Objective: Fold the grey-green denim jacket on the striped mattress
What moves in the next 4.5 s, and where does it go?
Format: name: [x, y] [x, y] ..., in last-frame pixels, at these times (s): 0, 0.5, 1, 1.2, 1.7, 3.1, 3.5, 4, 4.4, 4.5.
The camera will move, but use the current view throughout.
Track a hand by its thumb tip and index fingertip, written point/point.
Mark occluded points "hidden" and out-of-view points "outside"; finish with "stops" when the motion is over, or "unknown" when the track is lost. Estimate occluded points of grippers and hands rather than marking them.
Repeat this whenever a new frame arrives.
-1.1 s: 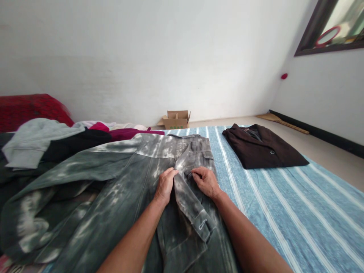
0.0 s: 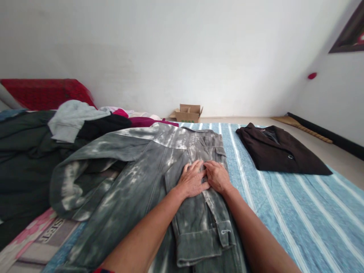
grey-green denim jacket: [165, 187] [163, 191] [163, 197] [162, 195] [162, 197] [161, 198] [160, 198] [161, 196] stops
left hand: [209, 184]/[208, 171] [196, 180]/[189, 167] [198, 181]/[190, 168] [210, 202]/[202, 182] [212, 219]/[205, 192] [220, 251]/[213, 202] [219, 250]/[212, 201] unknown
right hand: [208, 168]/[202, 167] [208, 171]/[203, 170] [208, 171]/[204, 169] [208, 171]/[204, 169] [206, 172]/[204, 171] [194, 184]/[194, 178] [195, 183]/[193, 181] [194, 182]/[192, 183] stops

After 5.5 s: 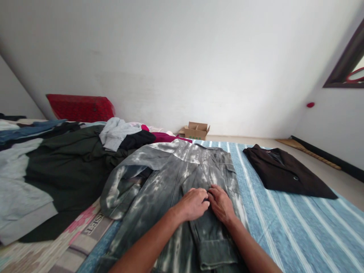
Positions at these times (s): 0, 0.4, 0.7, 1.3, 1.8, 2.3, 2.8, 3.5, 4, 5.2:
grey-green denim jacket: [176, 200] [176, 196] [176, 191] [175, 190] [175, 189] [175, 192] [176, 191] [177, 190] [177, 190] [178, 193]
left hand: [208, 202]/[208, 205] [218, 173]/[217, 172] [221, 168]/[218, 165] [223, 169]/[216, 161] [224, 168]/[216, 161] [223, 167]/[216, 162] [203, 154]/[197, 149] [196, 154]/[192, 148] [196, 154]/[191, 148] [193, 166]/[193, 160]

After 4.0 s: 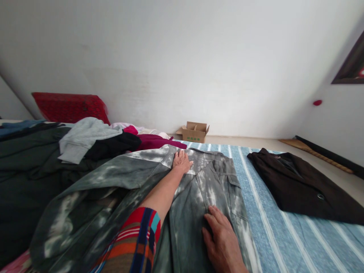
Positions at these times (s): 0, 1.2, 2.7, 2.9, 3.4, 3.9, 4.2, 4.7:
grey-green denim jacket: [166, 212] [165, 220] [182, 230] [181, 232] [173, 242] [175, 259] [199, 240] [204, 242]
left hand: [192, 161]/[187, 153] [186, 179]/[187, 171] [194, 248]/[203, 233] [179, 269]/[189, 241] outside/[82, 272] outside outside outside
right hand: [209, 230]/[203, 218] [208, 230]/[203, 219] [223, 216]/[218, 202] [215, 218]/[215, 202] [200, 224]/[201, 208] [223, 157]/[224, 151] [246, 168]/[246, 162] [257, 182]/[256, 176]

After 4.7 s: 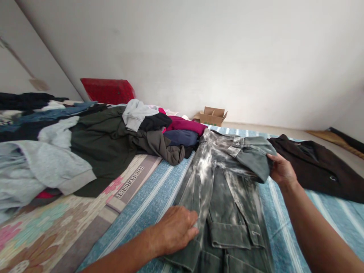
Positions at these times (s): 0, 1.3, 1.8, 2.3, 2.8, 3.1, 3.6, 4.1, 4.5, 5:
grey-green denim jacket: [221, 187] [223, 189] [218, 187] [217, 180] [217, 176] [216, 174] [220, 172] [219, 170] [218, 170] [220, 174]
left hand: [195, 230]/[190, 232] [200, 230]/[205, 216] [195, 176]/[199, 172] [205, 160]/[203, 152] unknown

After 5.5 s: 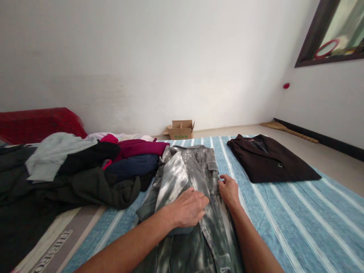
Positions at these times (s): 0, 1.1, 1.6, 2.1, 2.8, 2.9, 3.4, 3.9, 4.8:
grey-green denim jacket: [185, 208] [170, 211] [171, 204] [168, 201] [168, 198] [168, 198] stops
left hand: [203, 213]/[204, 211] [154, 209]/[157, 205] [180, 175]/[176, 177] [178, 167]/[173, 168] [175, 168]/[176, 168] [183, 166]/[184, 165] [211, 167]/[211, 165] [212, 160]/[213, 162] [214, 159]/[213, 160]

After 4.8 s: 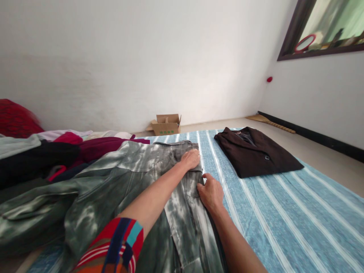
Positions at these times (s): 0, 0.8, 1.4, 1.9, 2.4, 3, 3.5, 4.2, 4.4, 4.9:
grey-green denim jacket: [147, 205] [136, 239] [138, 240] [129, 252] [120, 257] [125, 251] [125, 253] [121, 254] stops
left hand: [200, 157]/[199, 158] [181, 223]/[176, 234] outside outside outside outside outside outside outside outside

